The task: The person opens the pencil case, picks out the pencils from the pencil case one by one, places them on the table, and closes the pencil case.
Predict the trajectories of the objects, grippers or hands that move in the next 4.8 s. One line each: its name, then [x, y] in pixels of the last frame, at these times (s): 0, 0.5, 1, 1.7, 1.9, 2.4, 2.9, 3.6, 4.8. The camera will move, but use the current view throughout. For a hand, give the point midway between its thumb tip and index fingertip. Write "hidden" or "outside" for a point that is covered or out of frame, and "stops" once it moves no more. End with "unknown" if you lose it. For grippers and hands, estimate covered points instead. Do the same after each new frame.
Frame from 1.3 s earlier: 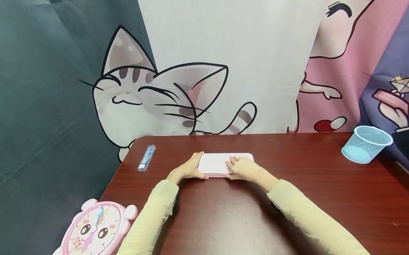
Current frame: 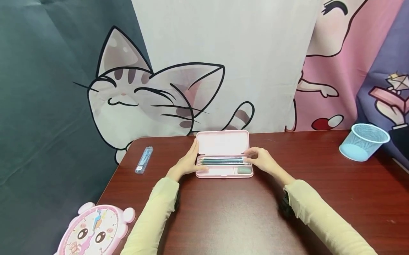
dark blue pencil: [224, 159] [224, 159] [223, 158] [251, 154] [264, 154] [285, 152] [280, 154] stops
right hand: [244, 158] [239, 161] [240, 160] [269, 154] [281, 155] [305, 154] [298, 157] [298, 155] [241, 162]

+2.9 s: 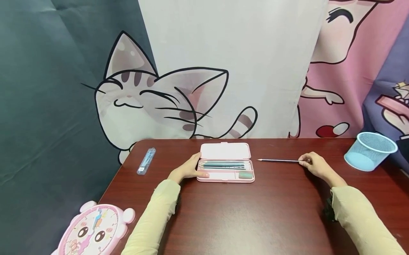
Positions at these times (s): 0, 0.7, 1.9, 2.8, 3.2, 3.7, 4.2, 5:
dark blue pencil: hidden hidden [225, 163] [226, 164] [236, 162] [259, 161] [281, 162] [284, 162]
right hand: [301, 164] [301, 162] [242, 167] [246, 165] [256, 165] [279, 164] [300, 165] [303, 166]

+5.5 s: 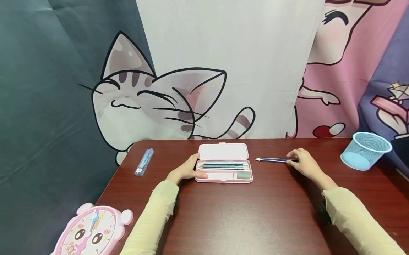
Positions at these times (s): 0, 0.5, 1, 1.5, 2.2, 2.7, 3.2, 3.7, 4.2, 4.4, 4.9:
dark blue pencil: hidden [224, 165] [223, 165] [223, 166] [241, 162] [269, 160] [279, 163] stops
right hand: [289, 161] [250, 165] [240, 169] [240, 170] [262, 164] [289, 163] [298, 166] [297, 166] [268, 163] [253, 164] [241, 168]

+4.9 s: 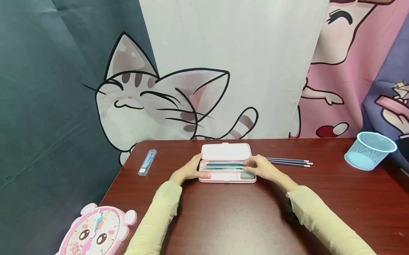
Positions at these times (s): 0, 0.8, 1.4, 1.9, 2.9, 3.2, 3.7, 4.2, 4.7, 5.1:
light blue pencil: [227, 166] [229, 165] [247, 164] [272, 163] [285, 165] stops
right hand: [244, 168] [247, 166] [264, 166] [290, 165] [304, 169] [302, 167] [271, 165] [246, 169] [244, 170] [250, 167]

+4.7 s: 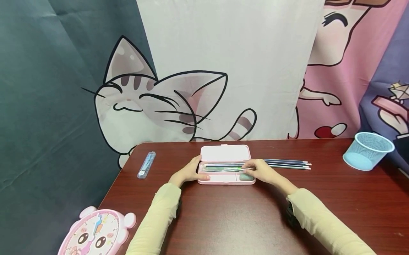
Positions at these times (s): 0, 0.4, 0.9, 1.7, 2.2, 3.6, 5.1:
light blue pencil: [226, 168] [233, 167] [249, 166] [276, 165] [286, 168] stops
dark blue pencil: hidden hidden hidden [226, 166] [226, 166] [226, 166] [255, 163]
right hand: [243, 171] [249, 169] [263, 167] [294, 167] [302, 171] [249, 165] [270, 165]

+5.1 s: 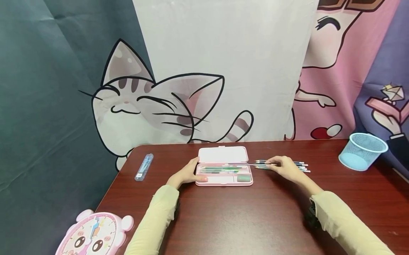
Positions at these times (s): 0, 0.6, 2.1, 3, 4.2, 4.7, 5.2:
dark blue pencil: [252, 164] [276, 167] [283, 171] stops
light blue pencil: [224, 168] [224, 168] [224, 168] [224, 167] [262, 164] [286, 169] [286, 172]
right hand: [267, 166] [295, 170] [273, 169] [239, 169] [275, 165] [302, 171] [302, 175]

